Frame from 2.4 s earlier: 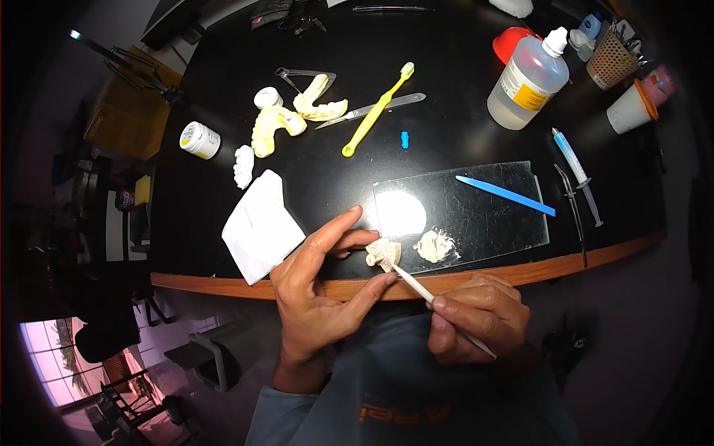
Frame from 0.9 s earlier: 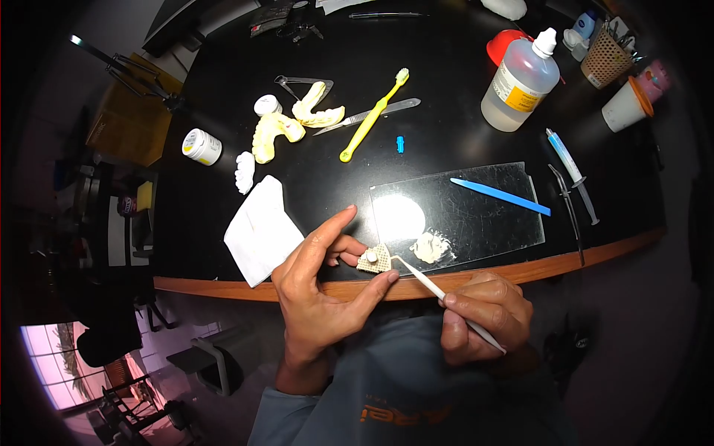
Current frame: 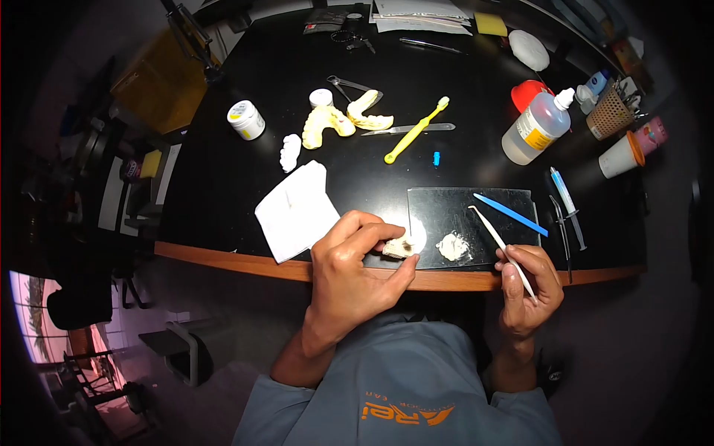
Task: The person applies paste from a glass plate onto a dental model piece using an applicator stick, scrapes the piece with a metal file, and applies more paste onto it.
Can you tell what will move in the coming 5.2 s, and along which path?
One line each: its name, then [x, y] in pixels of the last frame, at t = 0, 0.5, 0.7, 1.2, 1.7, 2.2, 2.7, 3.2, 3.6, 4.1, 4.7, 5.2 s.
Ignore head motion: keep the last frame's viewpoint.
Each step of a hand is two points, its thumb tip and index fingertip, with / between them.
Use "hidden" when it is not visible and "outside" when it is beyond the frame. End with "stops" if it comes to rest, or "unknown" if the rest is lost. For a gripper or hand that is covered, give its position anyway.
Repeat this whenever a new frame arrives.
white applicator stick: [504, 250] [498, 254] [501, 227] stops
flat metal file with pointed blade: [409, 129] [409, 129] [409, 129] [409, 129] [409, 129] [409, 129] [409, 129] [413, 135] [432, 141] [432, 136] stops
left hand: [410, 255]/[401, 231] [407, 255]/[397, 231] [405, 256]/[395, 225] [408, 256]/[395, 226] [406, 258]/[397, 223] [409, 257]/[401, 217] [402, 259]/[396, 218] [397, 260]/[389, 214] [395, 262]/[386, 209] stops
right hand: [508, 265]/[507, 248] [502, 265]/[504, 254] [499, 244]/[501, 230] [486, 252]/[499, 230] [515, 246]/[527, 229] [564, 250]/[572, 240] [505, 209]/[501, 201] [456, 143]/[456, 138] [465, 146]/[469, 144] [468, 155]/[471, 147] [466, 148]/[467, 143] [458, 137]/[456, 125]

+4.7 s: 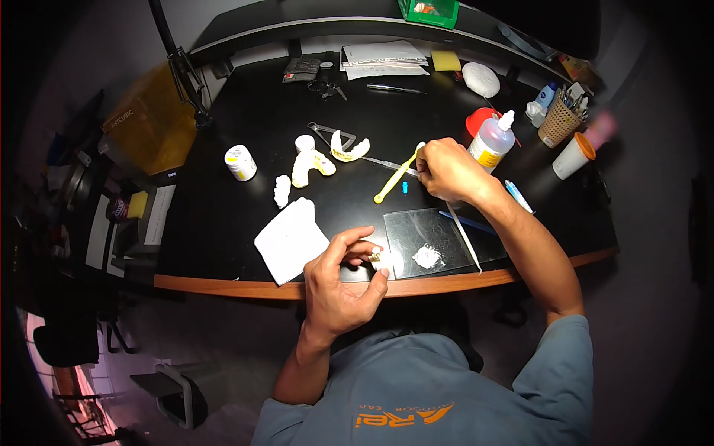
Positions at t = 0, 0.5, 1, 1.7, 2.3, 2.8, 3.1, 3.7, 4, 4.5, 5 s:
small cream dental model piece: [379, 260] [380, 259] [379, 260] [391, 274] [388, 274] stops
flat metal file with pointed blade: [400, 168] [403, 166] [449, 165] [377, 275] [383, 274] [377, 276] [378, 277] [379, 278] [375, 279] [383, 274] [385, 273]
yellow toothbrush: [399, 173] [395, 165] [383, 173] stops
left hand: [382, 270]/[370, 231] [381, 269]/[368, 229] [378, 271]/[365, 225] [391, 287]/[337, 210] stops
right hand: [428, 175]/[429, 171] [421, 167]/[419, 158] [485, 153]/[487, 156] [417, 257]/[407, 254] [423, 258]/[414, 254] [421, 260]/[411, 257] [420, 260]/[410, 256] [419, 258]/[409, 257] [420, 259]/[410, 258] [423, 256]/[415, 253] [422, 255]/[413, 251]

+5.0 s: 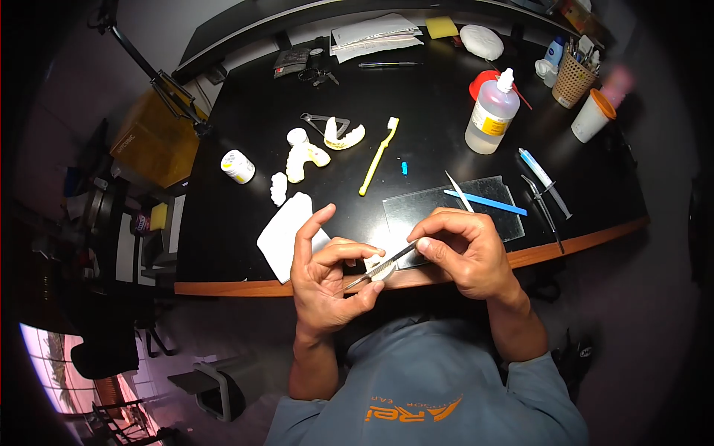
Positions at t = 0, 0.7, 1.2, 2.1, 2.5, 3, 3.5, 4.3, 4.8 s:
flat metal file with pointed blade: [382, 265] [378, 269] [385, 268] [388, 269] [383, 270] [370, 274] [373, 276] [529, 195] [517, 192]
right hand: [418, 245]/[408, 241] [415, 250]/[405, 246] [426, 253]/[416, 249] [422, 248]/[412, 244] [420, 253]/[411, 248] [416, 254]/[406, 250] [417, 255]/[410, 252] [552, 224]/[553, 209] [533, 226]/[533, 213]

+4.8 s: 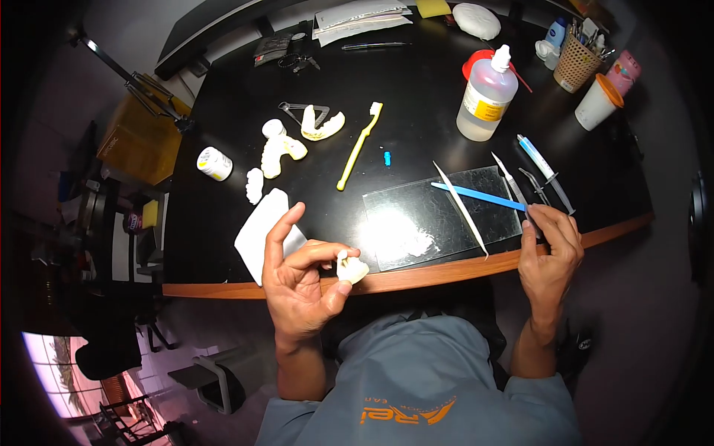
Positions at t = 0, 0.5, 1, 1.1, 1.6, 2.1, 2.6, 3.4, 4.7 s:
small cream dental model piece: [351, 269] [356, 264] [352, 259] [352, 259] [360, 262] [361, 261] [362, 260] stops
white applicator stick: [463, 209] [470, 207] [475, 207] [472, 211] [476, 241] [459, 261] [447, 275] [410, 289] [415, 293]
left hand: [350, 278]/[298, 207] [356, 279]/[299, 211] [348, 273]/[296, 205] [350, 274]/[298, 205] [361, 278]/[303, 204] [368, 277]/[308, 207] [368, 276]/[306, 207] [367, 275]/[306, 206] [373, 277]/[335, 222]
right hand: [532, 224]/[532, 209] [472, 213]/[478, 208] [481, 226]/[478, 223] [483, 239]/[477, 233] [475, 255]/[492, 253] [466, 276]/[465, 265] [455, 290]/[454, 281] [417, 301]/[415, 293] [421, 302]/[418, 296]

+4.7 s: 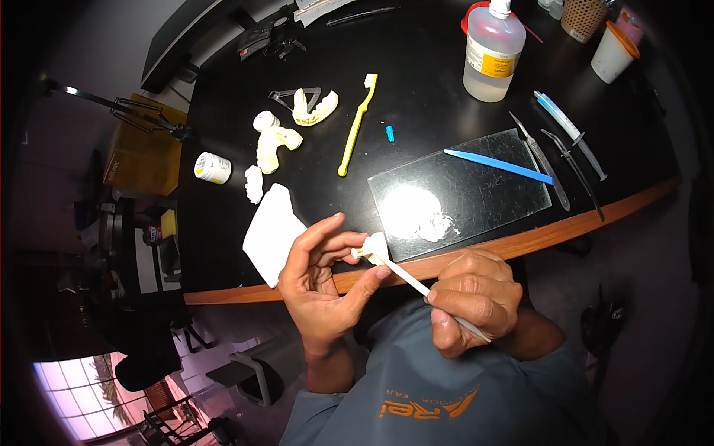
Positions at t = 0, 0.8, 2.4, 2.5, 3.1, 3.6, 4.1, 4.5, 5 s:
white applicator stick: [428, 293] [426, 298] [426, 297] [426, 297] [438, 292] [482, 266] [476, 264] [469, 264] [438, 289]
right hand: [438, 300]/[433, 296] [433, 303]/[430, 300] [434, 302]/[429, 297] [433, 301]/[428, 296] [444, 297]/[439, 291] [488, 279]/[487, 265] [483, 278]/[477, 263] [479, 277]/[472, 262] [444, 294]/[440, 287]

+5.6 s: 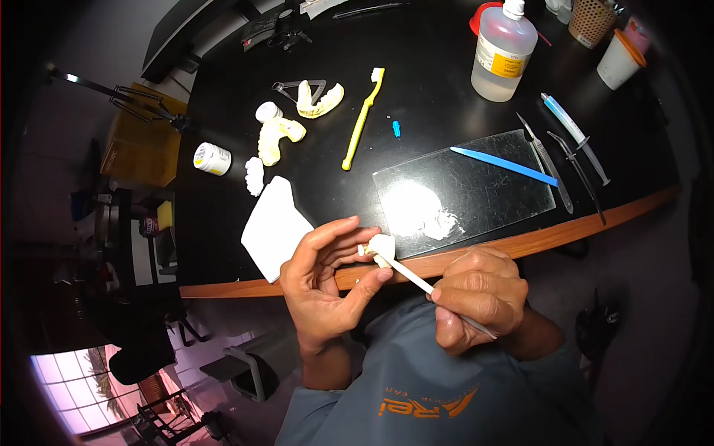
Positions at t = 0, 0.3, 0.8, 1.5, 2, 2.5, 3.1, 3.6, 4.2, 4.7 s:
white applicator stick: [434, 292] [433, 292] [433, 292] [433, 292] [433, 292] [434, 294] [480, 275] [477, 268] [435, 297] [434, 300]

